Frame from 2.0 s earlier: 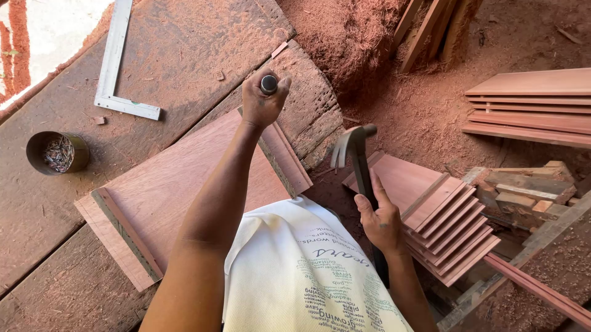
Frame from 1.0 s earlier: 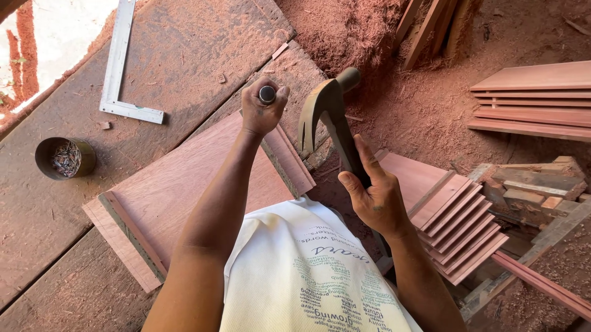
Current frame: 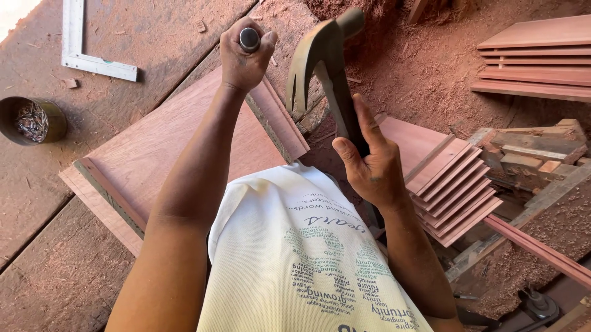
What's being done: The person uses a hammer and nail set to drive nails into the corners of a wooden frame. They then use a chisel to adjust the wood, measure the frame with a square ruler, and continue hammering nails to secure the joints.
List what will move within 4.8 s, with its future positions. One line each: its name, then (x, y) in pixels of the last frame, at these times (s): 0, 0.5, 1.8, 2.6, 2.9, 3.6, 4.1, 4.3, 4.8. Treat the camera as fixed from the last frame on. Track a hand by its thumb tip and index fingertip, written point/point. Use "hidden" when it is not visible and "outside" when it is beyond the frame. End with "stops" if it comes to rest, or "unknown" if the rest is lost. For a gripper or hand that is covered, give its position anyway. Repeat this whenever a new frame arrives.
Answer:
claw hammer: (343, 111) (276, 96) (304, 143) (276, 95) (272, 135) (362, 190) (368, 186) (365, 181) (358, 167)
metal-capped chisel: (248, 42) hidden (191, 75) (210, 84) (217, 87) (218, 72) (224, 77) (229, 82) (231, 82)
left hand: (273, 32)/(263, 42) (255, 52)/(254, 57) (203, 53)/(200, 70) (233, 83)/(222, 77) (237, 75)/(226, 86) (235, 57)/(234, 76) (242, 64)/(235, 83) (247, 70)/(240, 86) (249, 69)/(241, 84)
right hand: (336, 140)/(359, 94) (286, 124)/(292, 83) (306, 161)/(312, 133) (284, 134)/(303, 87) (280, 157)/(283, 118) (355, 210)/(368, 188) (360, 207)/(374, 186) (359, 203)/(373, 181) (352, 192)/(366, 167)

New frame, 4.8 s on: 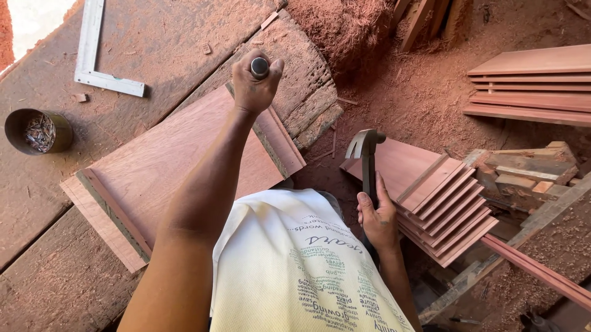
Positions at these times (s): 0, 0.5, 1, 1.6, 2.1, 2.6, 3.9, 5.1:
claw hammer: (368, 171) (360, 159) (346, 141) (285, 112) (276, 118) (310, 146) (334, 176) (342, 195)
metal-capped chisel: (260, 69) (260, 75) (261, 77) hidden hidden (224, 82) (223, 79) (249, 66)
left hand: (280, 60)/(268, 72) (280, 64)/(270, 76) (281, 65)/(271, 77) (277, 75)/(270, 74) (272, 77)/(264, 78) (245, 70)/(235, 83) (241, 62)/(238, 78) (270, 56)/(263, 72)
right hand: (361, 194)/(375, 172) (352, 180)/(368, 152) (339, 164)/(358, 129) (291, 141)/(301, 103) (284, 149)/(293, 113) (309, 169)/(320, 140) (332, 199)/(344, 172) (336, 215)/(352, 194)

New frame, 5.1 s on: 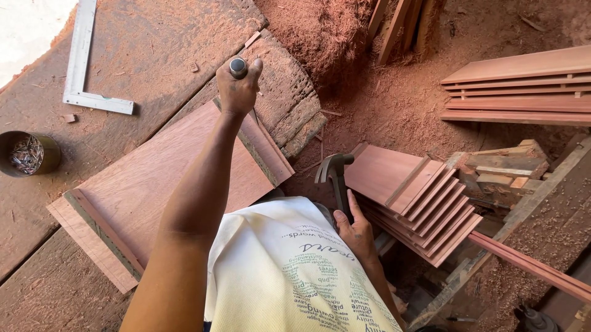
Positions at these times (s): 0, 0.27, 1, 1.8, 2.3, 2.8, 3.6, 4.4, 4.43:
claw hammer: (340, 191) (341, 188) (340, 171) (400, 162) (336, 118) (284, 156) (308, 129) (343, 194) (349, 198)
metal-capped chisel: (238, 70) (245, 76) (254, 89) (248, 100) (231, 103) (202, 92) (219, 116) (220, 98) (226, 102)
left hand: (258, 59)/(253, 75) (266, 67)/(256, 82) (275, 80)/(262, 90) (265, 90)/(255, 100) (248, 93)/(240, 99) (221, 74)/(217, 89) (236, 104)/(227, 115) (241, 88)/(234, 100) (245, 89)/(237, 100)
right hand: (335, 211)/(349, 189) (336, 208)/(350, 187) (335, 191)/(350, 166) (337, 161)/(367, 122) (329, 160)/(366, 114) (287, 179)/(295, 147) (306, 157)/(323, 116) (343, 214)/(353, 189) (347, 217)/(358, 191)

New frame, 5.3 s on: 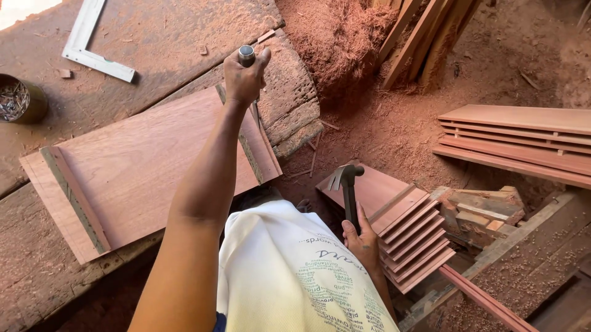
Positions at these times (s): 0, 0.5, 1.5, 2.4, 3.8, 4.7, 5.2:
claw hammer: (350, 202) (349, 195) (335, 132) (293, 111) (317, 138) (299, 137) (316, 141)
metal-capped chisel: (247, 58) (253, 65) (266, 76) hidden (235, 69) (226, 65) (247, 60)
left hand: (267, 50)/(261, 64) (274, 60)/(265, 71) (286, 75)/(273, 79) (281, 82)/(276, 82) (259, 62)/(248, 72) (244, 50)/(239, 65) (269, 56)/(259, 69)
right hand: (344, 221)/(357, 201) (343, 216)/(356, 195) (330, 157)/(347, 120) (298, 142)/(307, 106) (315, 159)/(328, 128) (298, 159)/(309, 128) (310, 162)/(326, 135)

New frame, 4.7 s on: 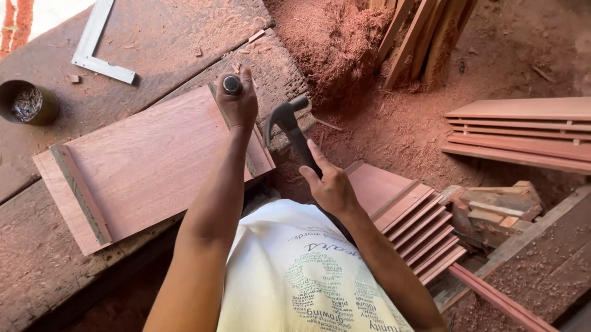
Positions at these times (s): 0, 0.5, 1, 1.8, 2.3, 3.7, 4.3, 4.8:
claw hammer: (303, 150) (319, 154) (319, 155) (321, 143) (325, 127) (281, 126) (292, 143) (301, 143)
metal-capped chisel: (232, 86) (252, 80) (254, 81) (265, 95) (266, 102) (249, 114) (222, 85) (247, 98)
left hand: (249, 71)/(244, 85) (272, 76)/(263, 88) (274, 77)/(264, 90) (282, 89)/(271, 97) (281, 98)/(271, 103) (262, 110)/(261, 106) (245, 73)/(240, 88) (267, 93)/(256, 102)
right hand: (302, 172)/(312, 142) (314, 175)/(329, 148) (314, 176)/(329, 149) (315, 164)/(331, 135) (321, 154)/(336, 120) (290, 156)/(298, 120) (292, 167)/(303, 136) (299, 167)/(312, 136)

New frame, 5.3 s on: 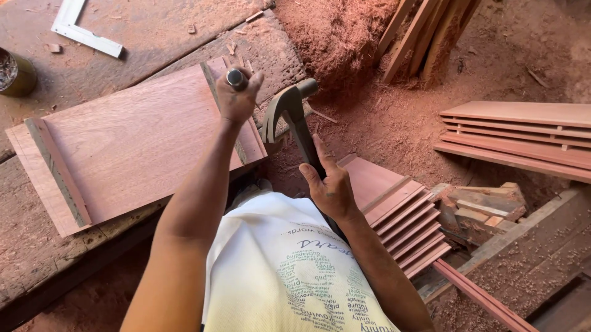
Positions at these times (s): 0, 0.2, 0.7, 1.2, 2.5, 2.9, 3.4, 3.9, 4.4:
claw hammer: (304, 140) (302, 142) (289, 123) (301, 144) (303, 135) (323, 139) (308, 134) (295, 144) (301, 145)
metal-capped chisel: (236, 80) (239, 77) (245, 79) (250, 81) (256, 102) (256, 104) (252, 110) (233, 82) (250, 83)
left hand: (259, 73)/(253, 83) (261, 76)/(251, 84) (263, 97)/(262, 91) (268, 78)/(258, 85) (277, 105)/(265, 103) (271, 107)/(263, 106) (263, 111)/(259, 109) (250, 73)/(241, 85) (272, 84)/(257, 91)
right hand: (302, 167)/(317, 136) (301, 167)/(316, 135) (290, 147)/(303, 110) (298, 167)/(315, 136) (298, 163)/(315, 124) (314, 172)/(341, 143) (301, 170)/(327, 136) (293, 168)/(309, 137) (297, 168)/(313, 138)

